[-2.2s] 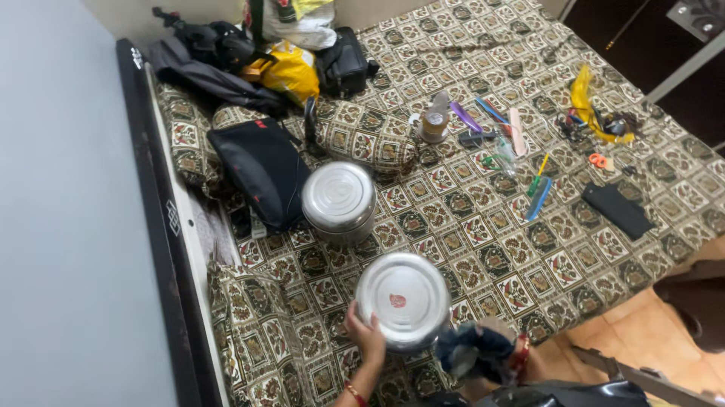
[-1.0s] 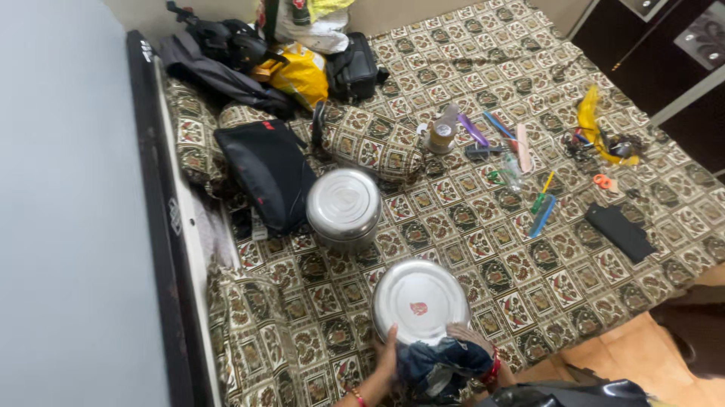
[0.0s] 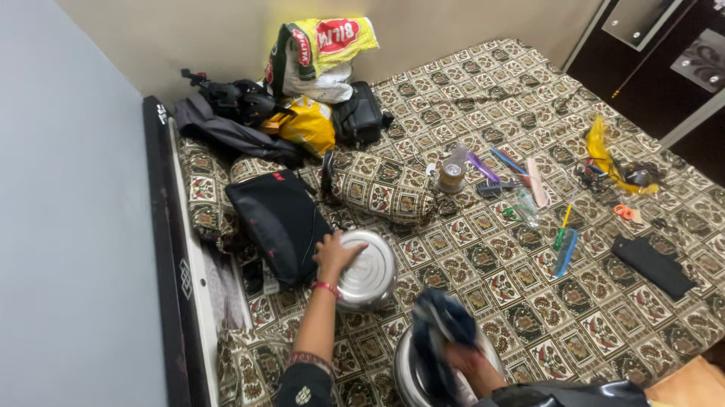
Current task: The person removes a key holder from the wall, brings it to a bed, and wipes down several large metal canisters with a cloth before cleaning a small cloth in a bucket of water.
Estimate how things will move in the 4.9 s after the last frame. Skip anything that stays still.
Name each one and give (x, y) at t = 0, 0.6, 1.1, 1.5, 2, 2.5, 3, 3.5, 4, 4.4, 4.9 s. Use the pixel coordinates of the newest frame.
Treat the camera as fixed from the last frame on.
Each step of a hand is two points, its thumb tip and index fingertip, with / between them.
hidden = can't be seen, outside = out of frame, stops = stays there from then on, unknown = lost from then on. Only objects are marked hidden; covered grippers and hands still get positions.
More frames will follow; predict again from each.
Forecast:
smaller steel canister with ringed lid: (362, 270) (368, 235) (359, 258) (356, 243) (360, 224) (366, 238) (348, 247) (338, 249) (355, 244) (361, 241) (357, 263)
dark blue wiping cloth: (439, 336) (401, 235) (386, 253) (388, 256) (390, 236) (392, 253) (366, 230) (385, 243) (407, 252) (402, 285) (391, 269)
left hand: (366, 246)/(338, 231) (348, 245)/(334, 249) (342, 294)/(338, 305) (334, 286)/(333, 291) (336, 256)/(329, 251) (324, 255)/(341, 251) (326, 243)/(341, 241) (343, 247)/(320, 239) (354, 242)/(337, 237) (347, 239)/(334, 241) (346, 269)/(318, 262)
right hand: (419, 288)/(428, 279) (390, 246)/(402, 233) (377, 243)/(386, 224) (379, 257)/(386, 234) (374, 256)/(387, 231) (348, 283)/(348, 259) (358, 234)/(369, 224) (339, 245)/(353, 241) (393, 238)/(409, 248) (380, 266)/(401, 273) (381, 260)/(399, 265)

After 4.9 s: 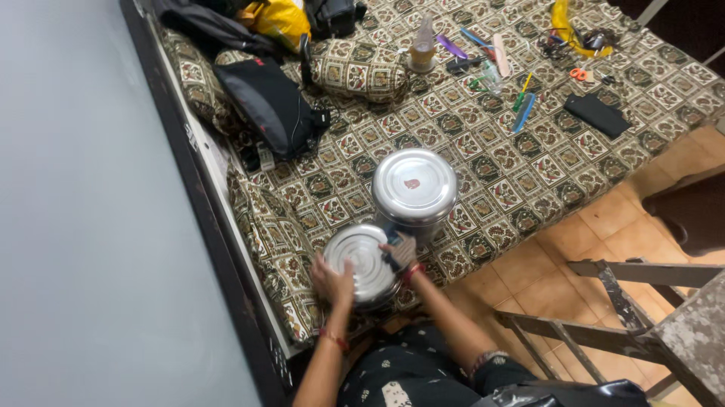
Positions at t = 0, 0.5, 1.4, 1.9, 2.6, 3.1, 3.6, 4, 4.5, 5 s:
smaller steel canister with ringed lid: (361, 266) (355, 305) (392, 347) (415, 385) (416, 406) (376, 382) (339, 405) outside outside outside
dark blue wiping cloth: (393, 251) (404, 307) (391, 299) (415, 338) (422, 344) (422, 354) (352, 350) (389, 364) (349, 358) (381, 348)
left hand: (348, 259)/(319, 256) (352, 255)/(347, 257) (388, 365)/(376, 347) (390, 365)/(380, 360) (378, 383)/(356, 370) (337, 355)/(341, 353) (325, 372)/(323, 357) (318, 400)/(313, 404) outside/(308, 404) outside
right hand: (382, 244)/(400, 245) (377, 296)/(395, 291) (381, 299)/(382, 280) (414, 345)/(402, 336) (421, 342)/(417, 332) (405, 362)/(408, 346) (355, 378)/(357, 361) (381, 379)/(379, 358) (345, 349)/(354, 330) (385, 342)/(399, 332)

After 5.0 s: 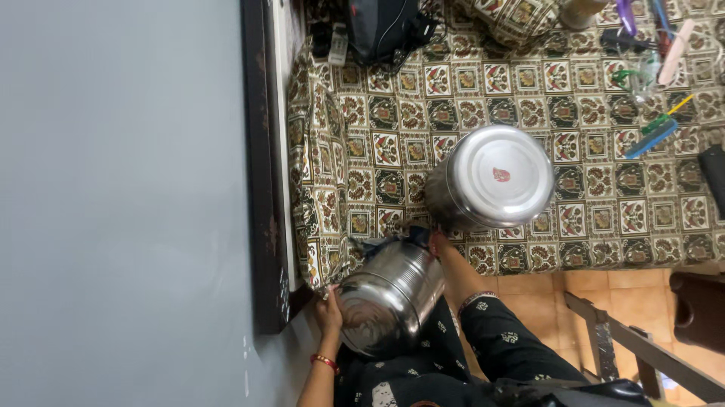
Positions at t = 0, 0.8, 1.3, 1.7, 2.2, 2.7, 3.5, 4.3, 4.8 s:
smaller steel canister with ringed lid: (389, 298) (371, 242) (385, 177) (372, 145) (370, 129) (376, 128) (361, 119) (391, 105) (404, 118)
dark blue wiping cloth: (408, 239) (426, 209) (429, 205) (393, 194) (495, 109) (543, 82) stops
left hand: (329, 285)/(337, 283) (313, 258)/(335, 245) (348, 175)/(335, 197) (332, 128)/(324, 147) (330, 112)/(320, 124) (342, 113)/(330, 118) (351, 142)/(357, 150) (334, 118)/(349, 121) (323, 115)/(344, 118)
right hand: (413, 233)/(424, 227) (416, 197)/(408, 207) (407, 169)/(385, 177) (390, 169)/(373, 179) (498, 78)/(483, 78) (462, 147)/(460, 150) (478, 138)/(490, 118) (391, 153)/(400, 115) (341, 135)/(342, 113)

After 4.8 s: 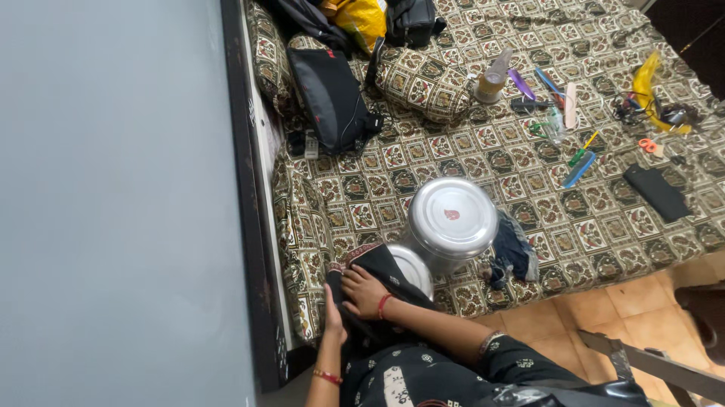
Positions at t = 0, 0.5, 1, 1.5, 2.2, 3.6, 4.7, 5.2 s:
smaller steel canister with ringed lid: (399, 275) (398, 274) (397, 273) (397, 272) (371, 289) hidden (362, 343) (360, 350)
left hand: (327, 285)/(346, 281) (354, 284)/(340, 278) (385, 265)/(373, 249) (411, 306)/(402, 279) (394, 259)/(382, 243) (368, 299)/(350, 276) (364, 317)/(357, 308) (373, 308)/(371, 295)
right hand: (345, 302)/(344, 280) (384, 252)/(393, 235) (408, 305)/(418, 276) (415, 292)/(433, 266) (404, 288)/(406, 265) (380, 298)/(380, 273) (391, 308)/(377, 294) (390, 319)/(383, 302)

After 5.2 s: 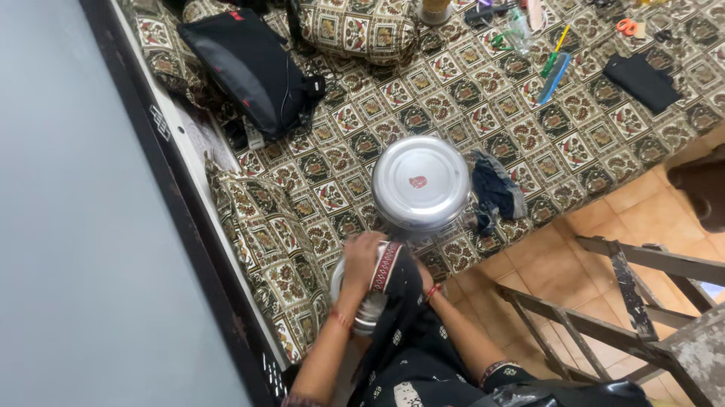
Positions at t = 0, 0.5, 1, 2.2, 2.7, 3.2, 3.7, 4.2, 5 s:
smaller steel canister with ringed lid: (362, 288) (373, 263) (359, 285) (379, 334) (401, 337) (388, 325) (388, 351) (400, 349) (402, 330)
left hand: (377, 252)/(376, 240) (350, 244)/(344, 248) (351, 276)/(346, 267) (357, 358)/(342, 350) (377, 333)/(356, 320) (343, 305)/(350, 301) (349, 356)/(352, 343) (361, 335)/(367, 334) (400, 326)/(384, 302)
right hand: (398, 264)/(393, 248) (423, 257)/(406, 255) (397, 265)/(382, 258) (407, 276)/(401, 269) (428, 288)/(419, 285) (418, 319)/(406, 300) (393, 302)/(388, 294) (426, 300)/(418, 294) (422, 289)/(421, 279)

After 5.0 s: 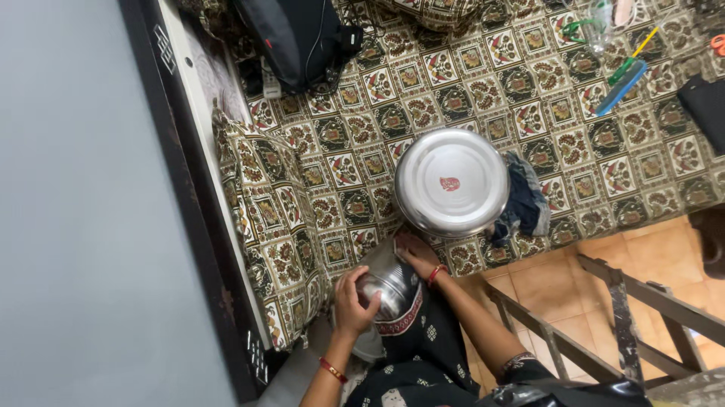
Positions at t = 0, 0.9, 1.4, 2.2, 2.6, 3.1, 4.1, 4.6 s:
smaller steel canister with ringed lid: (381, 296) (372, 287) (379, 296) (376, 298) (386, 297) (373, 263) (334, 179) (347, 187)
left hand: (378, 292)/(361, 268) (329, 272)/(336, 274) (362, 292)/(358, 285) (323, 299)/(327, 291) (329, 308)/(333, 295) (311, 285)/(323, 277) (299, 204)/(305, 194) (291, 202)/(303, 193)
right hand: (398, 250)/(396, 239) (413, 258)/(400, 254) (369, 263)/(361, 252) (410, 251)/(408, 251) (417, 239)/(405, 238) (400, 232)/(387, 230) (321, 173)/(345, 140) (350, 226)/(333, 207)

